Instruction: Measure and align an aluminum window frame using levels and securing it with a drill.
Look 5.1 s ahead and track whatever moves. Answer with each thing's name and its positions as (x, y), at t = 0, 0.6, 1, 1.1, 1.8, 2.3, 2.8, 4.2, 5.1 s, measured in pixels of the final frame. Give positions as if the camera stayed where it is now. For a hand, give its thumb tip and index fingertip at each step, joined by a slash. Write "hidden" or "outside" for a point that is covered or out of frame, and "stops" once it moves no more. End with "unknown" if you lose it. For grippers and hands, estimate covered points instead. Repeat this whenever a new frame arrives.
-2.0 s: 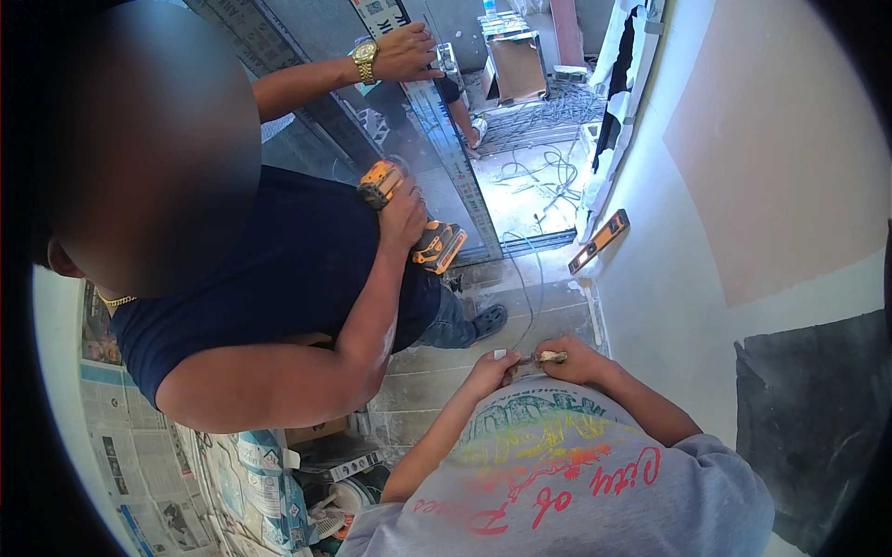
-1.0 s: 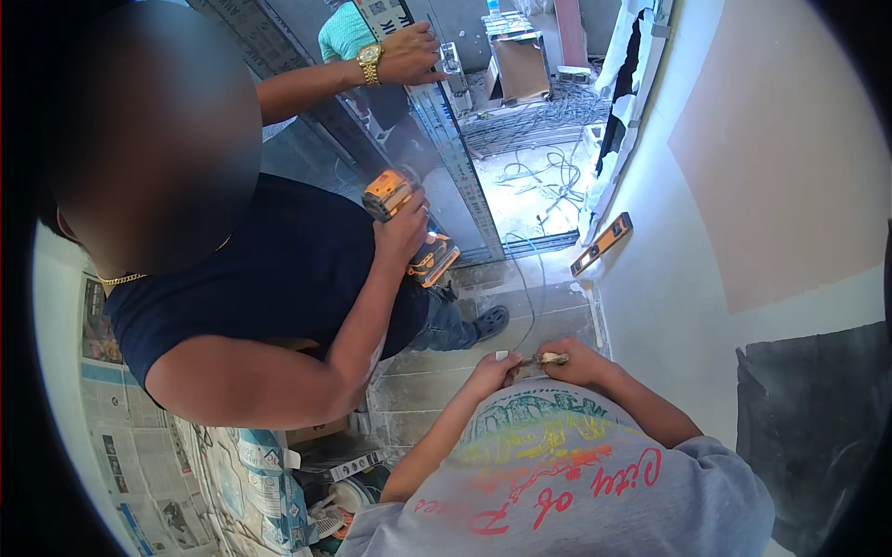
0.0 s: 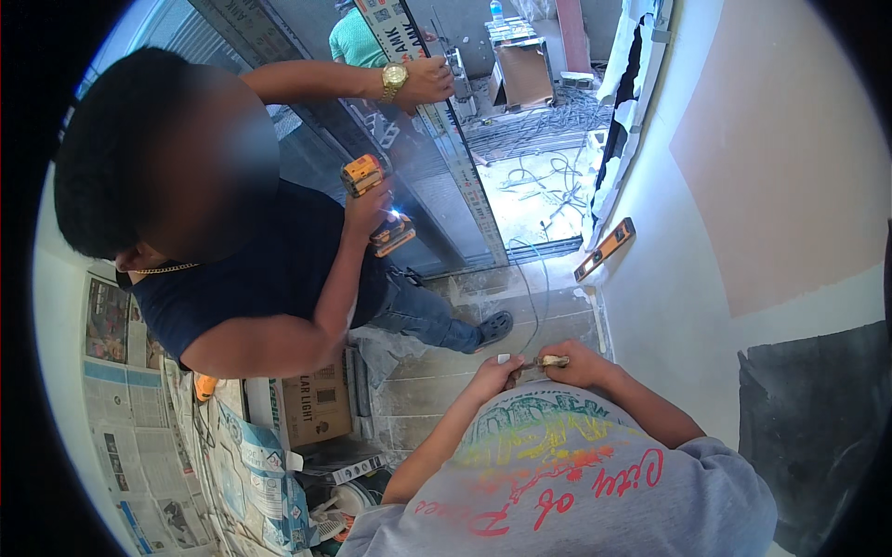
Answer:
metal locking pliers: (548, 362) (546, 365) (546, 366) (546, 367) (547, 366) (550, 364) (548, 371) (585, 337) (644, 228)
small white profile piece: (503, 358) (502, 361) (502, 362) (502, 363) (505, 364) (506, 361) (505, 367) (548, 336) (574, 261)
left hand: (521, 358)/(521, 368) (522, 359)/(518, 371) (521, 360)/(519, 372) (519, 362)/(520, 373) (523, 362)/(522, 372) (523, 360)/(525, 370) (523, 365)/(523, 377) (565, 334)/(566, 344) (588, 252)/(591, 249)
right hand: (549, 371)/(541, 365) (547, 374)/(545, 370) (548, 374)/(543, 371) (547, 376)/(543, 373) (551, 375)/(545, 369) (553, 373)/(546, 367) (551, 379)/(544, 375) (602, 342)/(595, 339) (639, 240)/(633, 245)

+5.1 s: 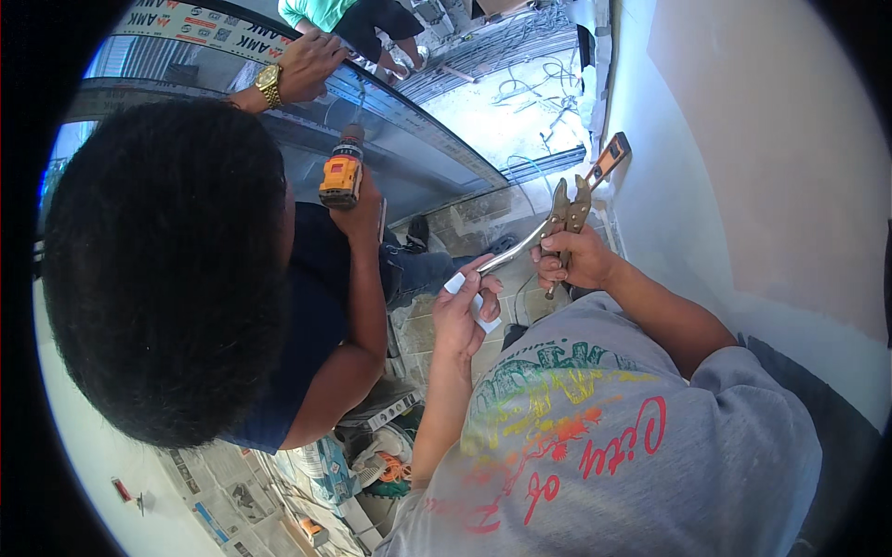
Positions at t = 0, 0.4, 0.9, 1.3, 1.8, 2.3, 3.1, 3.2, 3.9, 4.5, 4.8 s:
metal locking pliers: (563, 223) (556, 234) (555, 241) (570, 223) (562, 241) (570, 265) stops
small white profile piece: (459, 287) (479, 306) (500, 319) (510, 308) (505, 313) (502, 320) stops
left hand: (473, 274)/(489, 260) (495, 297)/(507, 295) (522, 317)/(531, 312) (531, 303)/(538, 298) (531, 310)/(523, 316) (526, 319)/(521, 324) stops
right hand: (549, 246)/(540, 253) (552, 252)/(523, 248) (549, 255)/(537, 263) (567, 244)/(548, 238) (556, 256)/(543, 255) (569, 279)/(563, 281) (568, 282)/(564, 285) stops

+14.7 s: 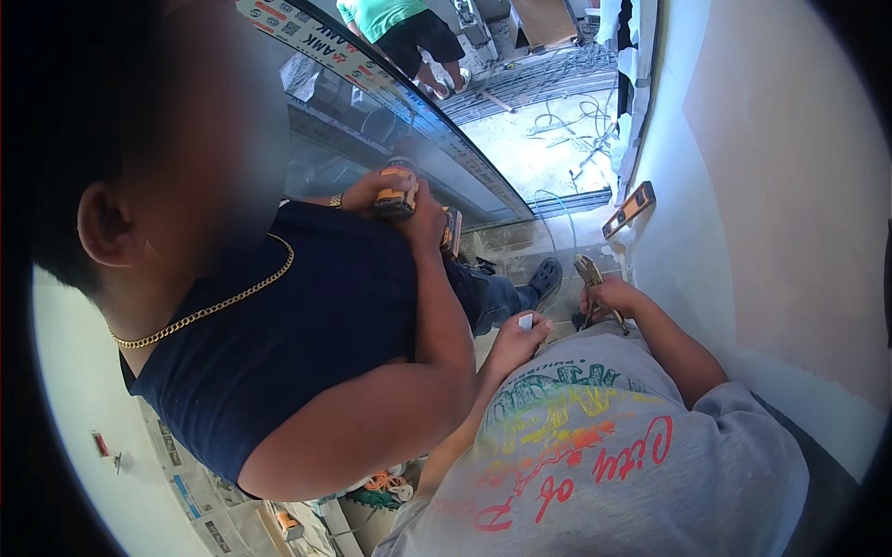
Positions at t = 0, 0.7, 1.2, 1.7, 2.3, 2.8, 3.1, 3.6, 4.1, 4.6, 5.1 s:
metal locking pliers: (590, 281) (590, 280) (590, 280) (590, 312) (558, 386) (506, 365) (487, 330) (503, 305) (506, 303) (510, 302) (523, 323)
small white profile piece: (525, 322) (526, 322) (525, 320) (518, 352) (478, 420) (432, 403) (417, 372) (434, 344) (435, 342) (436, 341) (449, 356)
left hand: (551, 323)/(546, 331) (551, 323)/(546, 332) (550, 323)/(545, 331) (540, 355)/(535, 361) (499, 427)/(494, 430) (450, 405)/(449, 409) (436, 372)/(436, 377) (451, 345)/(451, 351) (454, 344)/(453, 350) (455, 342)/(454, 349) (469, 361)/(467, 367)
right hand: (588, 296)/(584, 300) (589, 295)/(584, 299) (588, 297)/(584, 300) (585, 329)/(580, 332) (551, 399)/(545, 399) (501, 381)/(498, 381) (485, 347)/(482, 350) (499, 323)/(495, 325) (500, 321)/(498, 323) (504, 322)/(500, 321) (518, 342)/(513, 344)

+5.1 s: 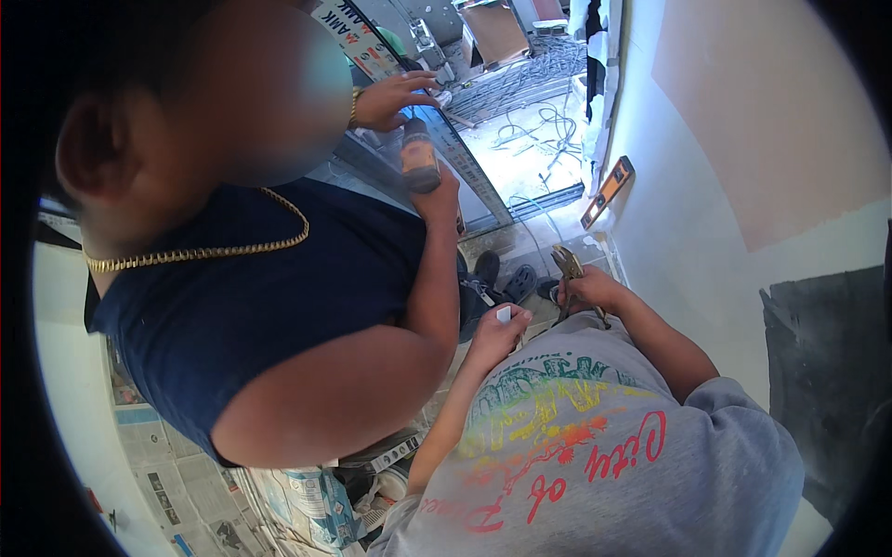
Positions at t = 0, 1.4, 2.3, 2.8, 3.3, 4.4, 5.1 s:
metal locking pliers: (570, 269) (540, 433) (456, 333) (415, 281) (413, 282) (347, 257) hidden
small white profile piece: (503, 315) (435, 458) (219, 257) (214, 115) (223, 109) stops
left hand: (528, 315)/(525, 324) (454, 462)/(454, 467) (225, 249)/(233, 256) (216, 107)/(229, 105) (228, 99)/(238, 100) stops
right hand: (569, 290)/(564, 295) (555, 447)/(563, 441) (429, 361)/(439, 358) (405, 294)/(413, 299) (402, 293)/(411, 299) (400, 142)/(397, 128) (401, 146)/(389, 125)

